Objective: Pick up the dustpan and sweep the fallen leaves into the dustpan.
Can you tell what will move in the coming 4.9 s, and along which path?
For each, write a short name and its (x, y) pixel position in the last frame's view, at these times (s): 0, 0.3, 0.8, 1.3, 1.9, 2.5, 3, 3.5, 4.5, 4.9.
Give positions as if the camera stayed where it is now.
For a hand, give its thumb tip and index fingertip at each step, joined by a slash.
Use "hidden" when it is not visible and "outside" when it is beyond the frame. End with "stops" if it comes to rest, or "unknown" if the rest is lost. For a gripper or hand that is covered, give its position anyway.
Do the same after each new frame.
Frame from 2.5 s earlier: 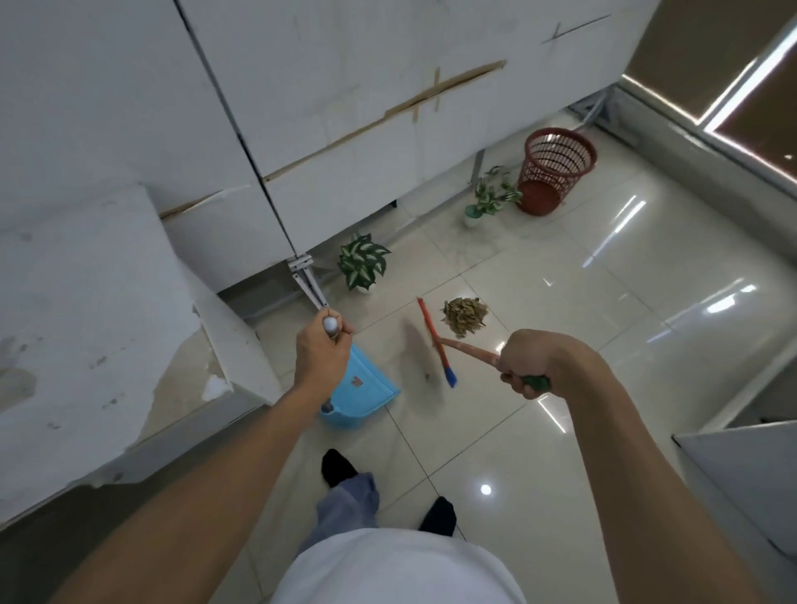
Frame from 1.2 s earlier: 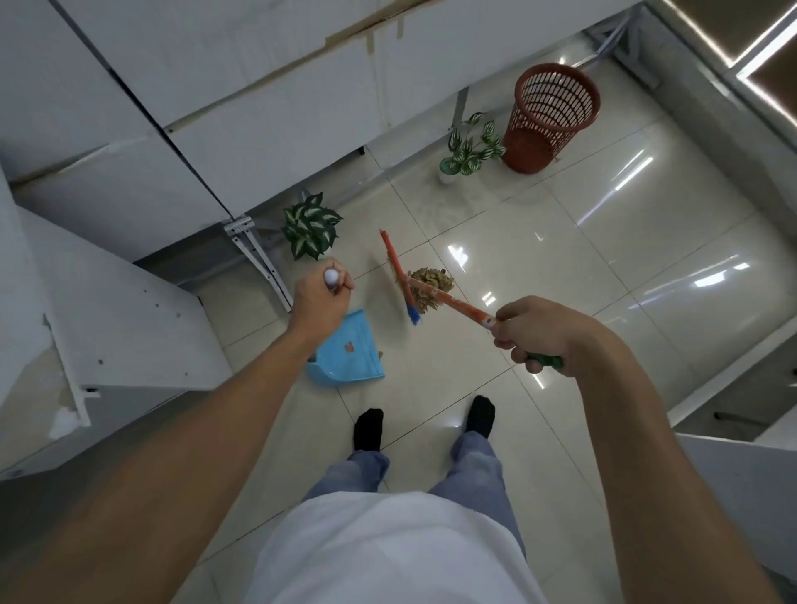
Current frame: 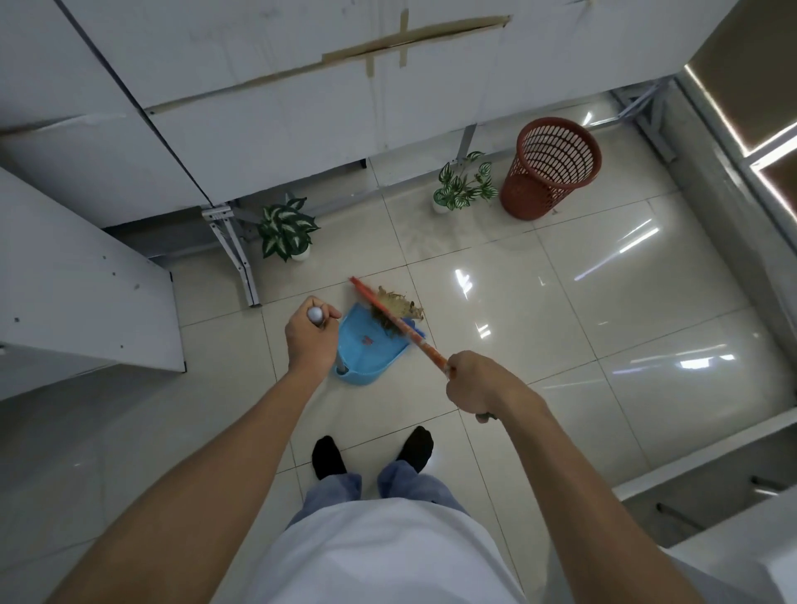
blue long-handled dustpan: (365, 347) (354, 356) (328, 375) (319, 385) (314, 393) (307, 405) (309, 402) (289, 401) (256, 412) (249, 422)
orange broom: (411, 334) (410, 347) (388, 367) (407, 344) (395, 385) (404, 387) (379, 398) (348, 426) (353, 429) (339, 443)
pile of dry leaves: (394, 316) (372, 335) (351, 356) (340, 373) (329, 391) (335, 386) (315, 397) (290, 407) (234, 429) (235, 438)
left hand: (325, 323)/(333, 320) (312, 325)/(321, 322) (292, 335)/(298, 333) (281, 334)/(284, 334) (282, 336)/(288, 336) (278, 351)/(283, 353) (269, 343)/(270, 348) (260, 343)/(266, 347) (220, 362)/(219, 365) (202, 392)/(196, 396)
right hand: (458, 387)/(450, 381) (469, 397)/(460, 390) (435, 426)/(429, 412) (468, 395)/(460, 381) (475, 436)/(459, 420) (441, 463)/(435, 448) (433, 468)/(426, 465) (403, 502)/(403, 499) (422, 498)/(412, 478) (381, 511)/(381, 498)

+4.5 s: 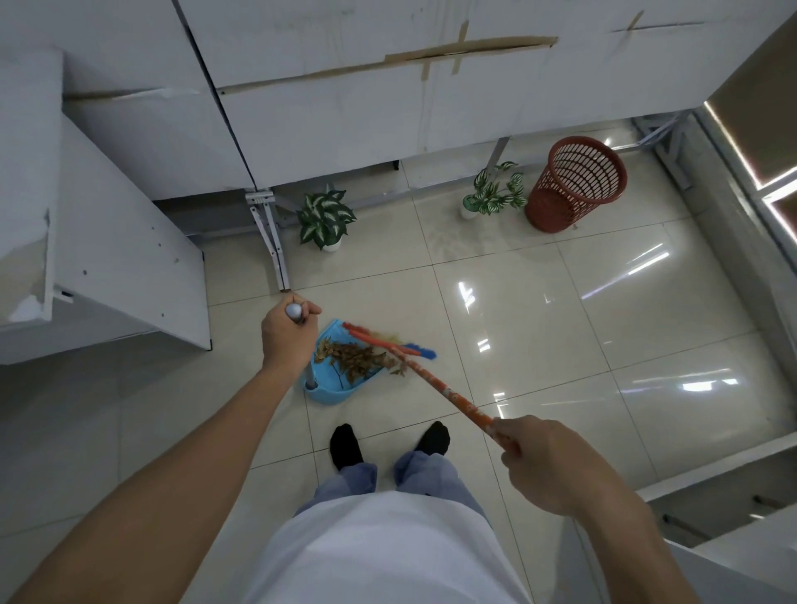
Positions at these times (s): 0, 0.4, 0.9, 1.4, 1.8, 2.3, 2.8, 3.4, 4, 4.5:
blue long-handled dustpan: (336, 366) (326, 377) (341, 399) (351, 419) (350, 436) (329, 456) (310, 446) (302, 457) (285, 473) (319, 456)
orange broom: (436, 384) (416, 400) (459, 382) (443, 434) (474, 429) (402, 470) (400, 434) (398, 455) (371, 499) (402, 463)
pile of dry leaves: (355, 360) (340, 376) (363, 410) (373, 435) (373, 458) (332, 483) (288, 510) (288, 510) (288, 510) (318, 508)
left hand: (303, 317)/(310, 317) (282, 346)/(283, 345) (287, 363)/(293, 369) (296, 384)/(300, 389) (282, 398)/(282, 401) (281, 415)/(279, 422) (248, 427)/(245, 433) (218, 443)/(210, 453) (213, 455)/(207, 464) (254, 432)/(253, 441)
right hand: (508, 446)/(492, 431) (459, 462)/(454, 453) (516, 443)/(510, 438) (519, 487)/(511, 479) (533, 490)/(524, 497) (472, 524)/(463, 531) (450, 504)/(444, 502) (480, 520)/(469, 529) (453, 560)/(443, 559) (449, 528)/(445, 518)

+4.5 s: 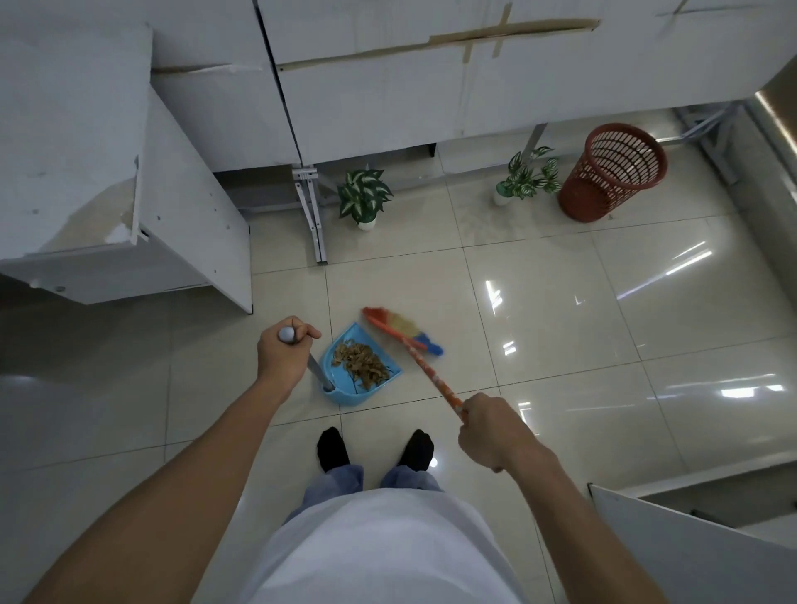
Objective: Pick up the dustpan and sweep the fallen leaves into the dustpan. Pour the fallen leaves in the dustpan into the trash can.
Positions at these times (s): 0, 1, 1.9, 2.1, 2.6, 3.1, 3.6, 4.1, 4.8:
blue long-handled dustpan: (355, 367) (497, 304) (652, 223) (686, 208) (778, 179) outside outside outside outside
orange broom: (430, 372) (601, 299) (746, 251) (770, 242) outside outside outside outside outside
pile of dry leaves: (361, 364) (561, 292) (744, 183) (791, 164) outside outside outside outside outside
left hand: (299, 343)/(300, 343) (450, 267)/(461, 268) (619, 182)/(642, 178) (651, 171)/(674, 167) (730, 141)/(758, 136) outside outside outside outside
right hand: (470, 427)/(466, 422) (656, 352)/(641, 354) (775, 289)/(762, 298) outside/(783, 291) outside outside outside outside outside

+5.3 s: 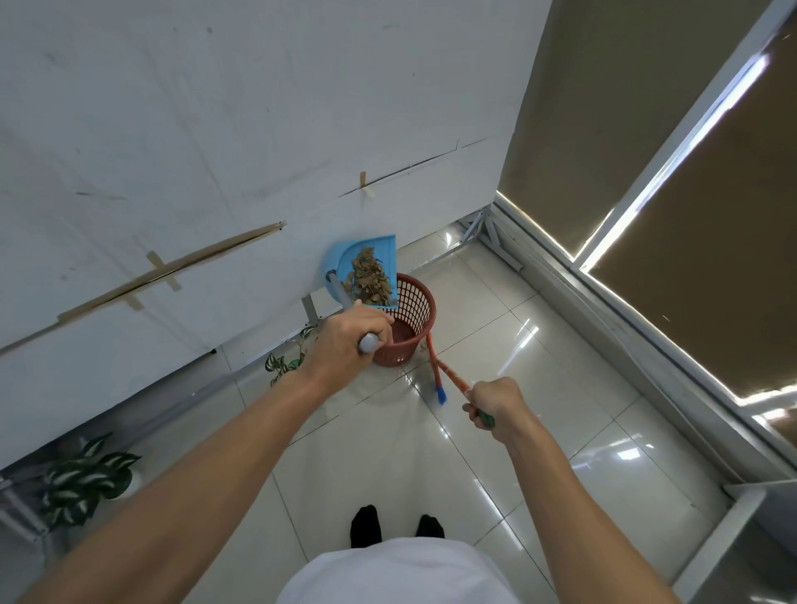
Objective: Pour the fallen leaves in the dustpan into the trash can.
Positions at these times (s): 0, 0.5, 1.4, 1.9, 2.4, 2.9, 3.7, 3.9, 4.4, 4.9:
blue long-handled dustpan: (359, 271) (360, 276) (366, 274) (369, 269) (369, 267) (384, 268) (391, 271) (397, 271) (410, 273) (442, 274)
orange broom: (450, 374) (446, 372) (447, 372) (451, 370) (452, 367) (452, 368) (461, 373) (466, 373) (486, 386) (493, 391)
pile of dry leaves: (369, 278) (367, 287) (375, 293) (379, 299) (375, 297) (398, 327) (420, 334) (426, 336) (441, 340) (441, 340)
left hand: (373, 330)/(375, 344) (402, 366)/(394, 380) (414, 387)/(409, 401) (414, 382)/(407, 392) (411, 383)/(408, 392) (404, 406)/(399, 415) (428, 359)/(423, 367) (440, 352)/(436, 358) (430, 375)/(430, 383) (429, 395)/(422, 402)
right hand: (474, 397)/(469, 400) (467, 395)/(462, 395) (470, 392)/(464, 391) (477, 392)/(468, 396) (479, 391)/(469, 393) (480, 391)/(467, 393) (487, 391)/(476, 395) (494, 393)/(483, 396) (513, 404)/(503, 409) (525, 411)/(512, 414)

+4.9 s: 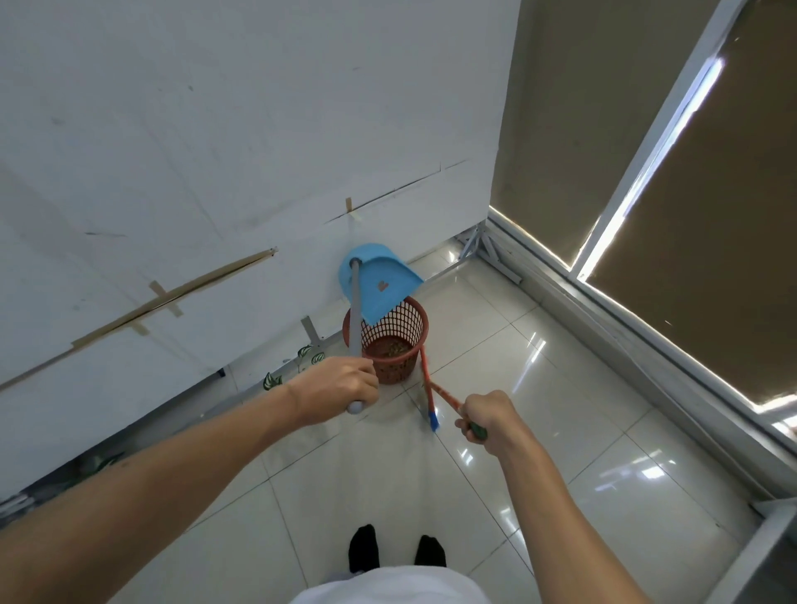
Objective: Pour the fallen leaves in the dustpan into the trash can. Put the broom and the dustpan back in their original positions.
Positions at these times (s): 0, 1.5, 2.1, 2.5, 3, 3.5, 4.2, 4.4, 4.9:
blue long-handled dustpan: (376, 283) outside outside outside outside outside outside outside outside
orange broom: (442, 394) outside outside outside outside outside outside outside outside
left hand: (371, 397)/(356, 401) outside outside outside outside outside outside outside outside
right hand: (472, 412)/(461, 416) outside outside outside outside outside outside outside outside

